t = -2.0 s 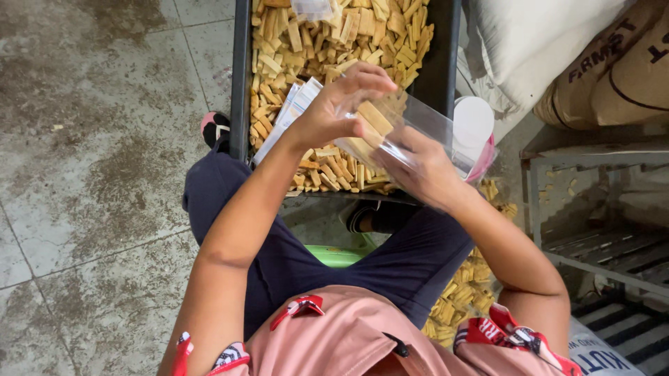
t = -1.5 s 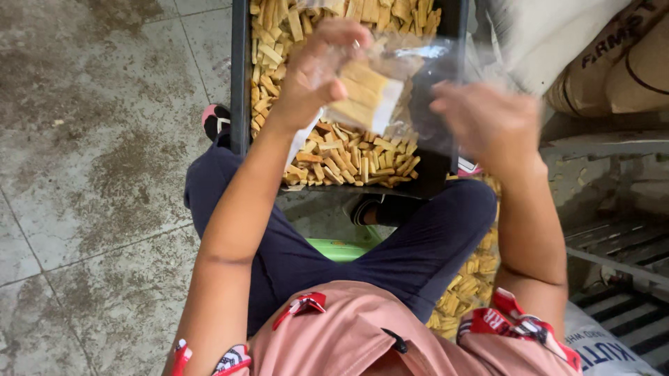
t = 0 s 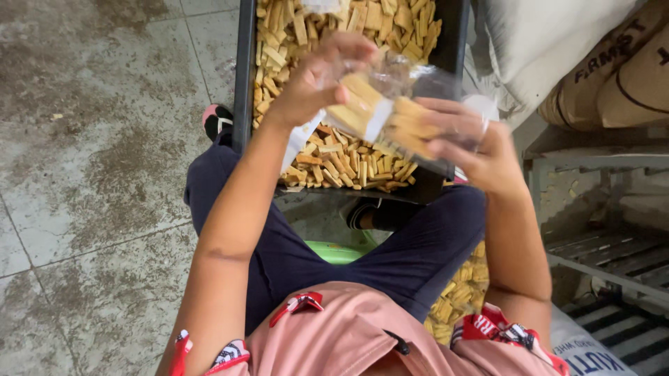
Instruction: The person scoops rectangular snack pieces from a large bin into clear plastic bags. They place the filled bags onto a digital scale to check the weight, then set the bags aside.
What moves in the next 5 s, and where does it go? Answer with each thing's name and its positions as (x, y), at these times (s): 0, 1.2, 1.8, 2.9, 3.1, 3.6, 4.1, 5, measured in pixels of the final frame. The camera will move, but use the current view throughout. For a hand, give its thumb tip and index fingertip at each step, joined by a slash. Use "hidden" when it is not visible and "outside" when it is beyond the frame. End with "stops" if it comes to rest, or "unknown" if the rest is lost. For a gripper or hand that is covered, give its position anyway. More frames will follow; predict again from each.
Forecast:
clear plastic snack bag: (402, 110) (390, 73) (378, 49) stops
left hand: (350, 97)/(369, 58) (329, 69)/(342, 30) (320, 54)/(321, 10) (325, 47)/(327, 12) (327, 49)/(328, 16) (324, 47)/(324, 16) stops
right hand: (431, 141)/(429, 117) (439, 110)/(435, 93) (396, 116)/(392, 106) (399, 102)/(397, 94) (382, 102)/(383, 91) (398, 95)/(397, 86) (384, 89)/(387, 78) (354, 133)/(355, 128)

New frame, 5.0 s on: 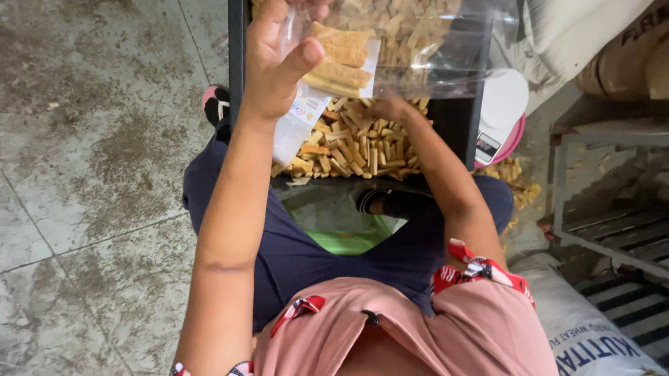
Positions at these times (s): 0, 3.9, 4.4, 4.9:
clear plastic snack bag: (389, 50) hidden hidden (394, 78)
right hand: (362, 114)/(363, 107) (361, 167)/(377, 146) (375, 145)/(366, 118) (381, 148)/(365, 127)

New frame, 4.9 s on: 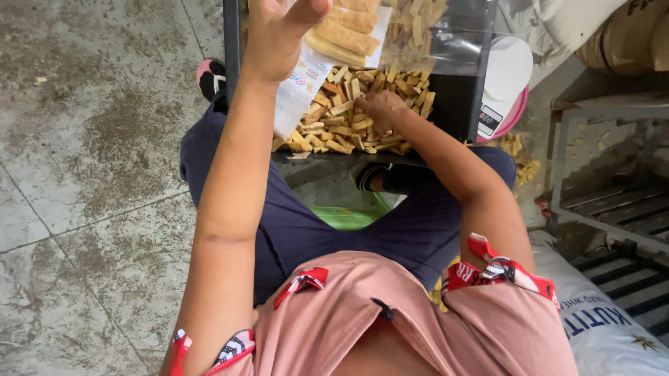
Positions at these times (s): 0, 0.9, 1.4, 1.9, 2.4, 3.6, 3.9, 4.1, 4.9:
clear plastic snack bag: (389, 35) (390, 40) (397, 31) (407, 60) (419, 101) (437, 111) (437, 111) (430, 129) (425, 141)
handful of snack sticks: hidden (365, 112) (546, 78) (459, 83) (445, 119) (436, 119) (423, 126) (400, 127) (388, 127)
left hand: (317, 12)/outside (282, 4)/outside (298, 10)/outside (341, 48)/outside (352, 68)/(377, 20) (315, 107)/(369, 10) (367, 109)/(387, 21) (356, 102)/(393, 33) (336, 94)/(390, 32)
right hand: (379, 124)/(363, 104) (361, 138)/(348, 115) (505, 104)/(520, 51) (441, 117)/(456, 44) (426, 147)/(442, 80) (462, 133)/(470, 101) (458, 164)/(449, 131) (442, 180)/(426, 164) (433, 180)/(416, 174)

